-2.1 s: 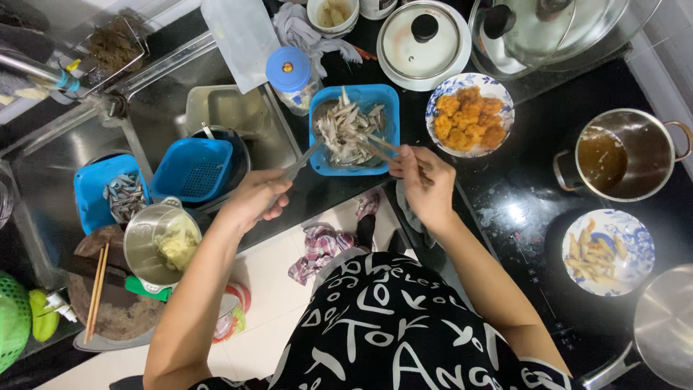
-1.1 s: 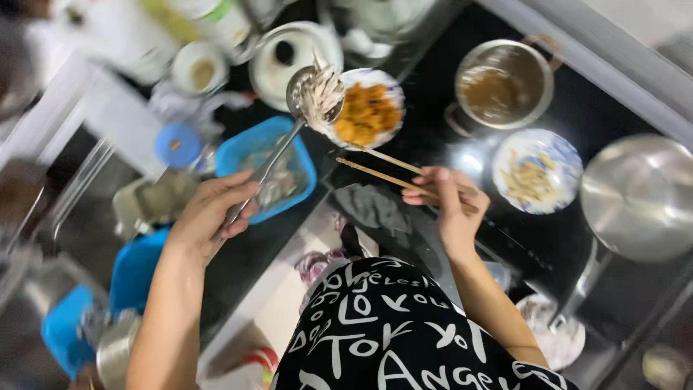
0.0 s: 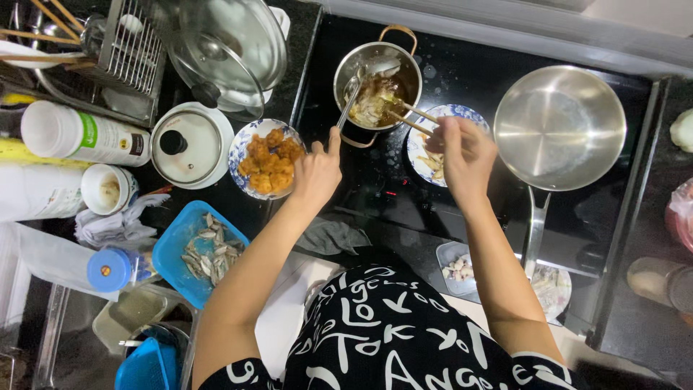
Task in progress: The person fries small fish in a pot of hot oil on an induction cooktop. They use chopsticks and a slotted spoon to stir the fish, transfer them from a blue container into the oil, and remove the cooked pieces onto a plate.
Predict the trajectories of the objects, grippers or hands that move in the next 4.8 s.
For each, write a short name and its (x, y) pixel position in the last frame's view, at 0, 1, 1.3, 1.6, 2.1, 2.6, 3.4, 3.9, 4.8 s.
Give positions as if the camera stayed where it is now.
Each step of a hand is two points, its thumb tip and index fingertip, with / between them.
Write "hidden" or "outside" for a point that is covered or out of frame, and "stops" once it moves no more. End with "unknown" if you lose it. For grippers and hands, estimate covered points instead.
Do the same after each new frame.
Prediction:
metal slotted spoon: (349, 106) (335, 100) (337, 101) (337, 109) (339, 103) (339, 107) (337, 113) stops
pair of wooden chopsticks: (417, 118) (398, 113) (388, 111) (389, 99) (394, 104) (392, 104) (379, 100) (380, 101) (386, 106)
left hand: (329, 162)/(331, 127) (322, 158)/(318, 136) (325, 159)/(322, 137) (326, 160)/(324, 138) (325, 164)/(325, 140) (325, 167)/(324, 144) stops
right hand: (449, 119)/(437, 121) (406, 91)/(404, 99) (404, 90)/(400, 97) (397, 93)/(394, 93) (403, 97)/(401, 98) (403, 93)/(401, 102) (395, 94)/(390, 94) (393, 96)/(391, 96) (402, 96)/(402, 99)

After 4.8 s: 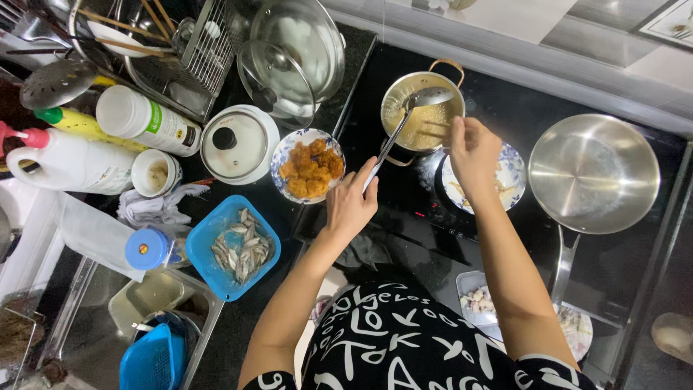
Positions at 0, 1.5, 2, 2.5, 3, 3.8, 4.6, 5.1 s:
metal slotted spoon: (400, 128) (368, 120) (234, 229) (230, 266) (251, 269) stops
pair of wooden chopsticks: (437, 129) (466, 127) (401, 159) (343, 201) (458, 118) (442, 121) (447, 121) (461, 109)
left hand: (375, 180)/(374, 157) (355, 180)/(356, 164) (253, 284)/(257, 267) (249, 299)/(253, 289) (242, 308)/(222, 306) (352, 259)/(350, 245) stops
right hand: (455, 121)/(453, 124) (510, 137)/(496, 135) (458, 162)/(450, 166) (390, 190)/(379, 194) (487, 123)/(484, 124) (461, 117)/(455, 117) (462, 114)/(456, 116) (473, 106)/(473, 105)

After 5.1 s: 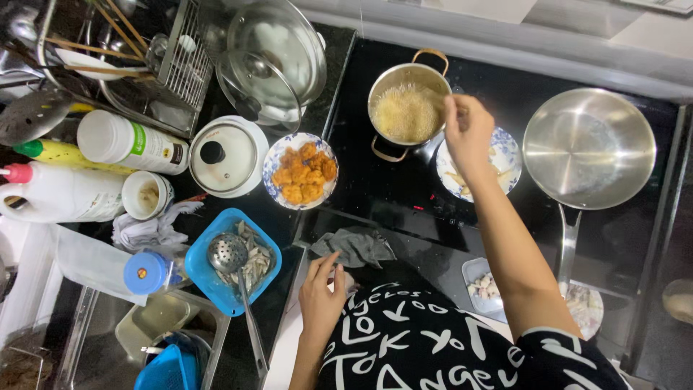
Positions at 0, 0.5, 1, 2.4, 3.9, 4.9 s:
pair of wooden chopsticks: (435, 102) (437, 115) (425, 121) (425, 118) (430, 118) (416, 116)
right hand: (447, 98)/(448, 97) (448, 109)/(449, 110) (432, 120)/(430, 118) (437, 122)/(436, 118) (441, 106)/(445, 107) (417, 142)/(415, 132)

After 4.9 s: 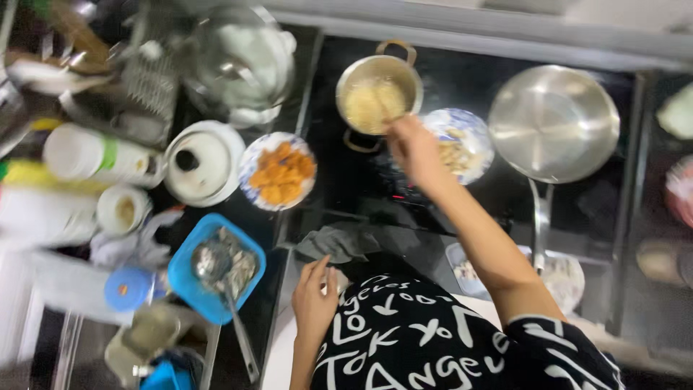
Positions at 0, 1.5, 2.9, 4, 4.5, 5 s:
pair of wooden chopsticks: (387, 112) (370, 129) (370, 129) (374, 85) (362, 109) (353, 103)
stainless steel frying pan: (553, 124) (569, 123) (546, 134) stops
left hand: (333, 272)/(328, 258) (350, 266)/(351, 252) (332, 286)/(330, 270) (315, 286)/(310, 272) stops
right hand: (388, 136)/(385, 127) (554, 223)/(559, 223) (374, 182)/(385, 142) (381, 79)/(385, 78) (367, 98)/(370, 99) (362, 89)/(362, 89)

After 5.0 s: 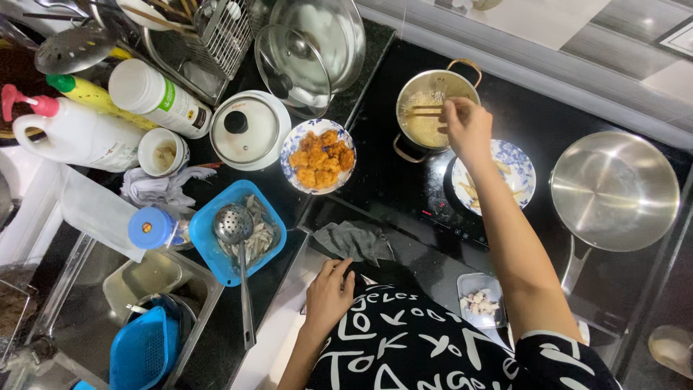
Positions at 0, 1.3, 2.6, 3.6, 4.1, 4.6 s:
pair of wooden chopsticks: (429, 110) (514, 136) (430, 123) (482, 145) (360, 220) (337, 238)
left hand: (352, 274)/(349, 261) (436, 251)/(443, 221) (364, 277)/(353, 248) (369, 275)/(359, 247) (377, 279)/(371, 251) (372, 275)/(366, 262)
right hand: (449, 100)/(447, 99) (544, 131)/(532, 134) (454, 115)/(447, 116) (520, 176)/(507, 169) (415, 233)/(402, 230) (385, 235)/(370, 236)

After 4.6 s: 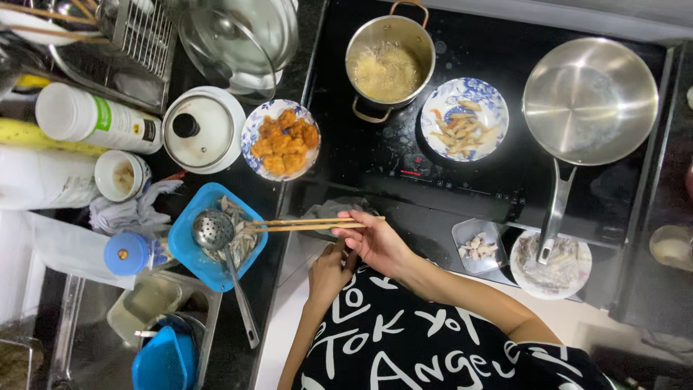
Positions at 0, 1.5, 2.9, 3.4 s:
pair of wooden chopsticks: (312, 224) hidden (406, 100) (418, 89)
left hand: (355, 254)/(348, 242) (346, 265)/(334, 247) stops
right hand: (356, 211)/(342, 216) (464, 49)/(461, 46) (425, 84)/(424, 82) (428, 74)/(429, 73)

